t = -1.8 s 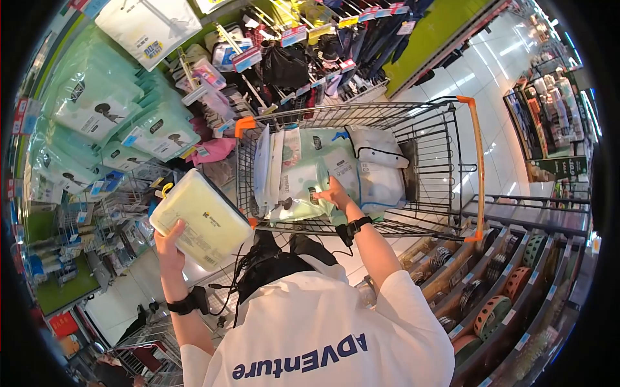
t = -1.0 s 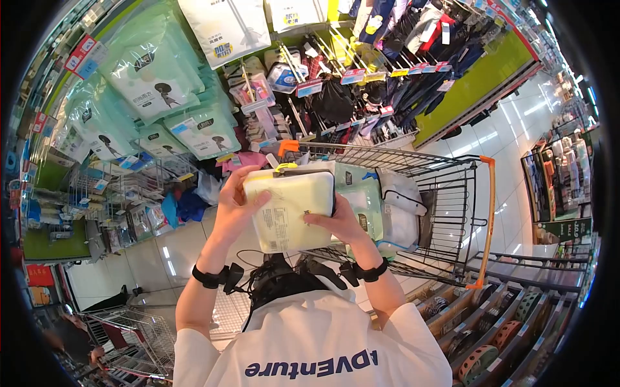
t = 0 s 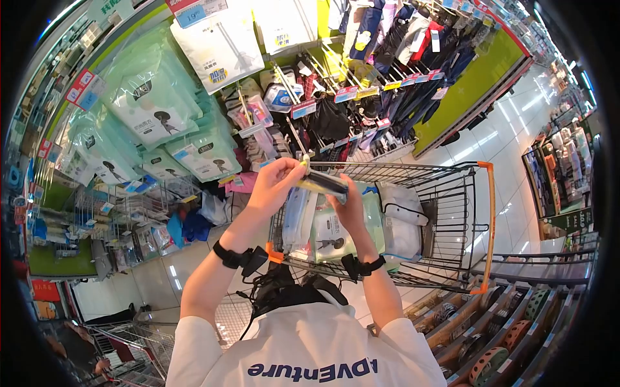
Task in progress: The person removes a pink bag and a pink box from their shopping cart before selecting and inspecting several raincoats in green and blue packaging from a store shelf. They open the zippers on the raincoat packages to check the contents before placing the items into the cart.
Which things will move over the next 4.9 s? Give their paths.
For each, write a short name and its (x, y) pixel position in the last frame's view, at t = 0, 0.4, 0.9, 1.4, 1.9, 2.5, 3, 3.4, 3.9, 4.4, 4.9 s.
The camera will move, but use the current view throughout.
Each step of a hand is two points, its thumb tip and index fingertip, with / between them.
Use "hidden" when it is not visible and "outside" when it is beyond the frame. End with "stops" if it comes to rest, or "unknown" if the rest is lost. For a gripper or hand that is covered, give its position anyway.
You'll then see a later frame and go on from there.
yellow zippered pouch: (320, 183) (310, 140) (300, 135) (301, 141) (285, 148) (263, 156) (263, 176) (268, 165) (271, 169) stops
left hand: (303, 169)/(306, 171) (294, 134)/(295, 136) (284, 127)/(285, 129) (289, 133)/(290, 133) (277, 153)/(277, 155) (265, 163)/(268, 165) (259, 164)/(261, 165) (261, 165)/(264, 167) stops
right hand: (328, 198)/(337, 179) (329, 206)/(336, 195) (331, 222)/(337, 215) (329, 234)/(335, 228) (294, 166)/(299, 158) (265, 136)/(271, 138) (255, 140)/(257, 142) (278, 124)/(277, 122) (276, 117)/(274, 115) (269, 123)/(268, 107) (268, 124)/(265, 113)

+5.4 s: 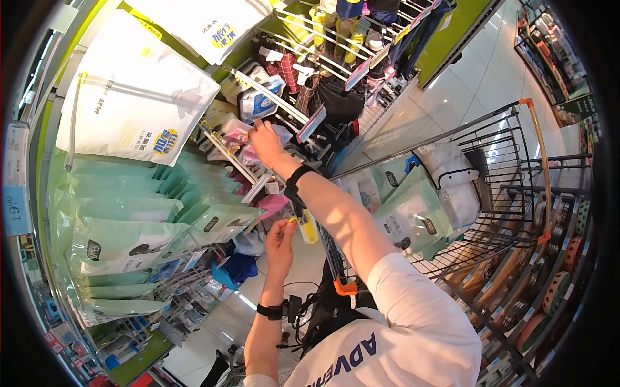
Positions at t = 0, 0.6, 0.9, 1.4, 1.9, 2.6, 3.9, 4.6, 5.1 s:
yellow zippered pouch: (307, 224) (302, 226) (298, 228) (306, 225) (318, 210) (396, 250) (389, 373) (381, 360) (383, 352)
left hand: (292, 225)/(294, 222) (288, 227)/(291, 226) (285, 227)/(288, 226) (291, 224)/(294, 224) (271, 201)/(281, 208) (296, 262)/(311, 267) (358, 361)/(350, 350) (340, 329)/(334, 315) (381, 335)/(358, 327)
right hand: (256, 141)/(254, 135) (240, 147)/(243, 141) (244, 141)/(246, 136) (263, 148)/(259, 125) (336, 189)/(319, 158) (369, 291)/(368, 296) (396, 317)/(395, 308) (396, 308)/(391, 297) (401, 304)/(397, 293)

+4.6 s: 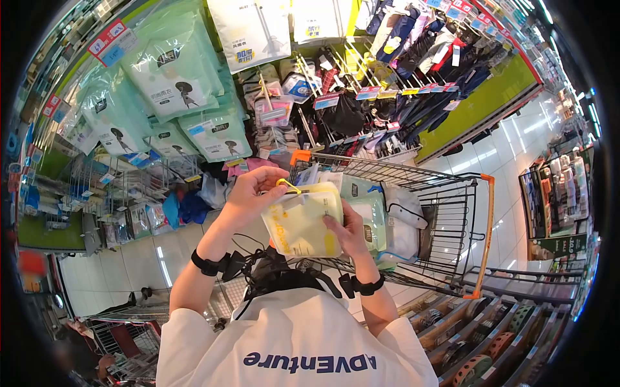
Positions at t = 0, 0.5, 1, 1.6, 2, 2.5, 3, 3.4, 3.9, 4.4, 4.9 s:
yellow zippered pouch: (304, 222) (314, 233) (321, 238) (251, 228) (265, 214) (323, 200) (323, 191) stops
green raincoat package: (368, 223) (368, 223) (368, 223) (368, 223) (349, 225) (450, 242) (423, 277) (424, 281) (372, 243) (371, 199) (369, 187)
green raincoat package: hidden hidden hidden hidden hidden (368, 223) (367, 230) (374, 225) (374, 192) (325, 198) (320, 185)
green raincoat package: hidden hidden hidden hidden hidden hidden hidden hidden (375, 180) (315, 184) (307, 174)
left hand: (284, 188)/(286, 177) (306, 225)/(292, 212) (297, 245)/(283, 236) (243, 223)/(236, 227) (260, 211)/(254, 214) (310, 190)/(305, 185) (365, 221)/(362, 196) (375, 221)/(376, 204) (342, 206)/(339, 194) (331, 218)/(327, 205) (324, 212)/(322, 199)
right hand: (325, 218)/(325, 209) (329, 228)/(329, 219) (331, 246)/(331, 226) (381, 267)/(389, 258) (351, 233)/(361, 231) (452, 266)/(457, 263) (421, 306)/(426, 305) (419, 310)/(424, 308) (393, 274)/(396, 258) (387, 225)/(378, 216) (395, 218)/(398, 203)

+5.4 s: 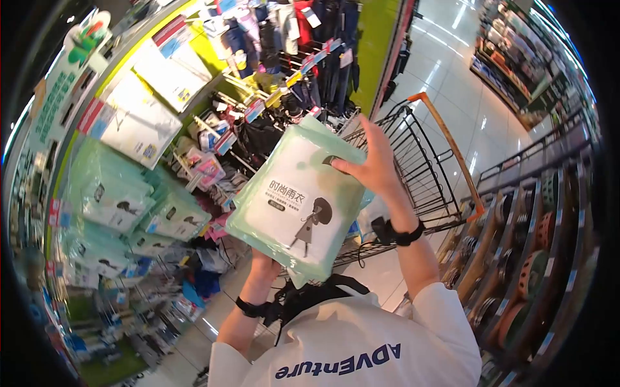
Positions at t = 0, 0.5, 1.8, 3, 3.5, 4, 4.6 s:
green raincoat package: (298, 201) (305, 189) (213, 284) (167, 272) (171, 271) (173, 273) (159, 252)
green raincoat package: (242, 201) (247, 194) (156, 297) (188, 363) (194, 358) (197, 356) (191, 350)
green raincoat package: hidden hidden hidden (159, 370) (168, 365) (177, 364) (175, 357)
green raincoat package: hidden hidden hidden (150, 369) (160, 366) (169, 366) (167, 361)
left hand: (266, 230)/(277, 219) (284, 243)/(283, 220) (204, 311)/(203, 303) (187, 380)/(190, 381) (192, 375)/(196, 376) (200, 374)/(203, 374) (196, 369)/(199, 369)
right hand: (337, 173)/(357, 125) (344, 189)/(339, 176) (218, 274)/(218, 252) (164, 271)/(164, 262) (165, 269)/(165, 260) (166, 272)/(165, 263) (168, 245)/(170, 236)

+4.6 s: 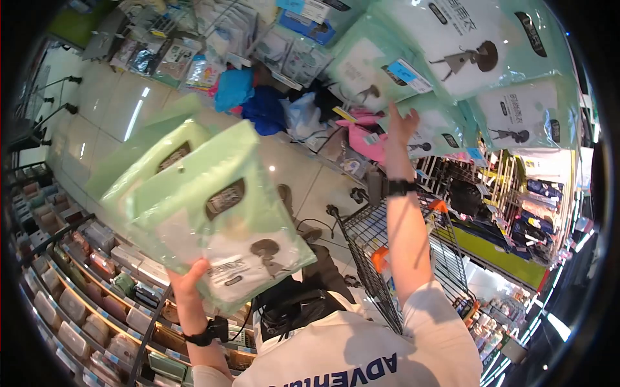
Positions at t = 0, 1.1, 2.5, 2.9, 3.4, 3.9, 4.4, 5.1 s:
green raincoat package: (228, 221) (368, 128) (369, 48) (369, 48) (369, 48) hidden hidden hidden
green raincoat package: (160, 169) (213, 196) (355, 132) (358, 132) (358, 128) (368, 94) (369, 80) (369, 80)
green raincoat package: (131, 150) (186, 132) (223, 197) (226, 201) (233, 203) (233, 203) (263, 196) (346, 166)
left hand: (199, 262)/(178, 237) (202, 226)/(203, 220) (211, 217)/(208, 210) (214, 221)/(212, 214) (218, 224)/(216, 218) (221, 226)/(222, 221) (240, 213)/(246, 205) (317, 168)/(312, 158)
right hand: (399, 106)/(410, 110) (393, 132)/(398, 121) (393, 141)/(395, 128) (397, 134)/(398, 126) (395, 129)/(397, 120) (396, 100)/(401, 97) (336, 184)/(323, 171) (376, 170)/(373, 161)

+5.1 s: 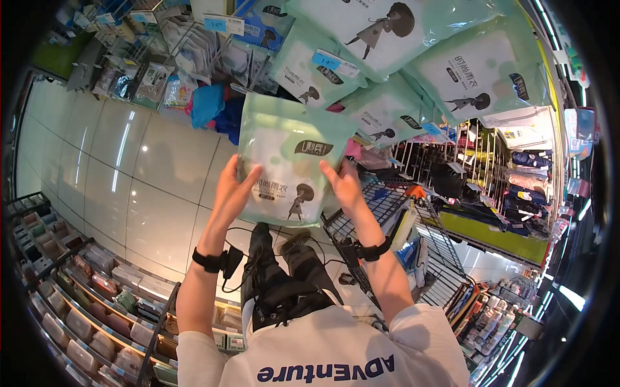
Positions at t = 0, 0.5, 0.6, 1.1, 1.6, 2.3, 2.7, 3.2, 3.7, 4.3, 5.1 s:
green raincoat package: (291, 163) (303, 145) (303, 154) (314, 172) (354, 219) (378, 175) (383, 162) (386, 157) (382, 126) (386, 113) (386, 113)
left hand: (261, 168)/(257, 158) (273, 138)/(269, 132) (275, 152)/(269, 140) (297, 190)/(286, 161) (326, 227)/(333, 208) (395, 130)/(388, 124) (401, 119)/(393, 117) (402, 110)/(392, 104) (374, 137)/(365, 114) (323, 202)/(317, 192) (357, 266)/(348, 256)
right hand: (322, 162)/(323, 154) (337, 140)/(335, 136) (340, 148)/(335, 145) (358, 169)/(352, 165) (373, 235)/(375, 219) (408, 179)/(401, 175) (416, 166)/(408, 162) (418, 158)/(409, 155) (416, 135)/(410, 134) (397, 262)/(390, 255) (403, 254)/(394, 256)

